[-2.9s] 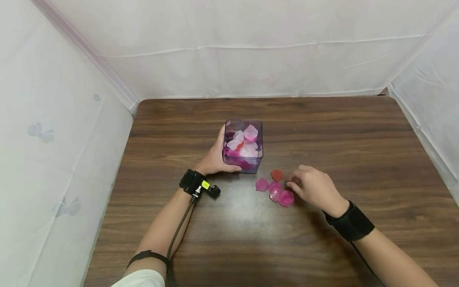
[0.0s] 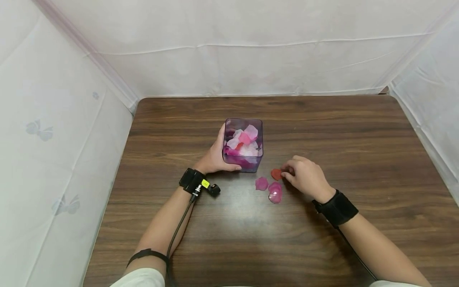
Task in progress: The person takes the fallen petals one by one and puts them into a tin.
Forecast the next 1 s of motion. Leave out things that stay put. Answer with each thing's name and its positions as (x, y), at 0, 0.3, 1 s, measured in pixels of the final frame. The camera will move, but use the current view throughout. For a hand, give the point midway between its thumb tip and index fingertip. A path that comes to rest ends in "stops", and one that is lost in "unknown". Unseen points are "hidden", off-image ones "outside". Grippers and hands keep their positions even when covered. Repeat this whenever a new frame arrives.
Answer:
red petal: (277, 174) (276, 174) (283, 143)
right hand: (278, 173) (277, 176) (285, 149)

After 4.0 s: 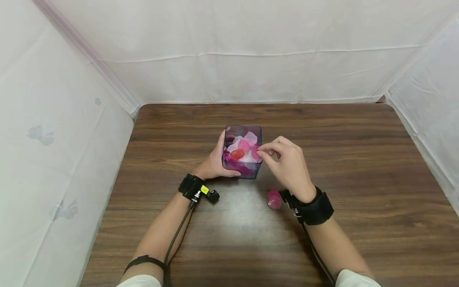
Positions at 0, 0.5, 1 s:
magenta petal: (255, 152) (243, 148) (243, 152)
right hand: (253, 153) (240, 149) (267, 161)

